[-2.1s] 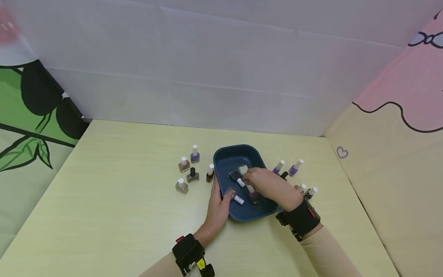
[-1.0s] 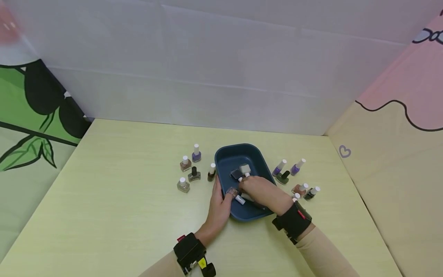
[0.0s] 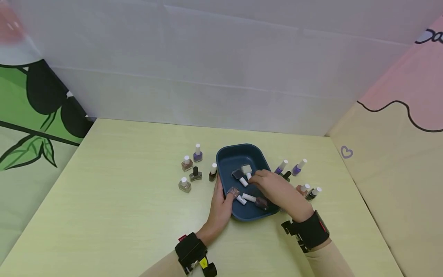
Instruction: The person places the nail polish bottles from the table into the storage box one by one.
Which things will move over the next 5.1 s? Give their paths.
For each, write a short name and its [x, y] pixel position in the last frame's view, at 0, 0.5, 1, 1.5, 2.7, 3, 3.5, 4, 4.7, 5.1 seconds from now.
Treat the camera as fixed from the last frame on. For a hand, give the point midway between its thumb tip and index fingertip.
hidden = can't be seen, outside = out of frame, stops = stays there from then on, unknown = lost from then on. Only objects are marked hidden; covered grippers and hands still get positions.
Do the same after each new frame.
blue nail polish bottle with white cap: hidden [287, 208] [287, 208] [287, 208] [291, 201] [292, 193] [288, 175] [261, 162] [232, 154] [226, 158]
right hand: [246, 184] [264, 180] [275, 184] [279, 198] [285, 194] [287, 187] [282, 168] [254, 157] [226, 148] [219, 154]

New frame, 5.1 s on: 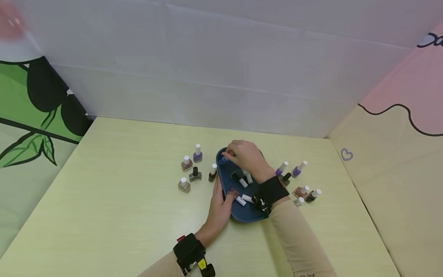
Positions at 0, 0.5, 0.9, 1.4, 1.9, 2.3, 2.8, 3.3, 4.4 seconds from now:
blue nail polish bottle with white cap: [226, 158] [223, 164] [222, 164] [222, 165] [221, 167] [221, 168] [223, 169] stops
right hand: [219, 155] [218, 163] [221, 168] [218, 173] [219, 175] [219, 176] [220, 173] [231, 167] [273, 182]

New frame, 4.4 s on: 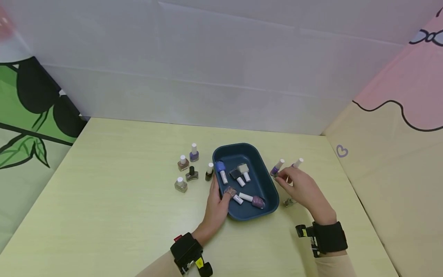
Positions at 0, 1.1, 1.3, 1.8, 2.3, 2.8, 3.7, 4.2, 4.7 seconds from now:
gray glitter nail polish bottle: [289, 202] [289, 202] [289, 202] [289, 202] [290, 202] [290, 191] [265, 157] [245, 151] [234, 159]
right hand: [270, 180] [284, 196] [285, 197] [285, 198] [288, 196] [287, 187] [264, 154] [243, 147] [231, 154]

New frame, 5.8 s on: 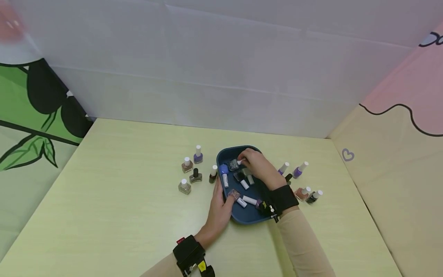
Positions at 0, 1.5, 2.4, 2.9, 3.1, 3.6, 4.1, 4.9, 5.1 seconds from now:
right hand: [233, 161] [234, 163] [235, 159] [245, 158] [250, 158] [257, 165] [261, 172] stops

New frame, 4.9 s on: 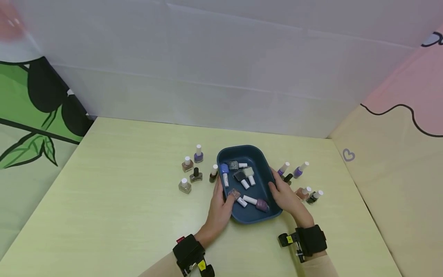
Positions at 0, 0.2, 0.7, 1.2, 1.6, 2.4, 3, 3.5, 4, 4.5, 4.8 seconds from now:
beige glitter nail polish bottle: [185, 186] [185, 186] [185, 186] [185, 186] [185, 186] [186, 186] [186, 186] [183, 177] [188, 165] [218, 167] [233, 173]
left hand: [222, 178] [222, 178] [221, 183] [215, 195] [196, 187] [181, 182] [181, 184] [178, 175] [185, 164] [215, 165] [229, 171]

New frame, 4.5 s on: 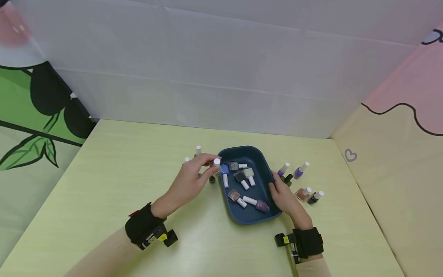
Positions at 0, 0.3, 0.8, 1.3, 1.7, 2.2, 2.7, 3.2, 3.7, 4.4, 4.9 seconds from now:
beige glitter nail polish bottle: [217, 167] [232, 174] [246, 179] [248, 185] [246, 191] [243, 194] [242, 194] [236, 191] stops
left hand: [213, 166] [229, 171] [241, 177] [238, 185] [238, 189] [238, 191] [238, 189] [237, 182] [227, 176] [197, 170] [194, 171]

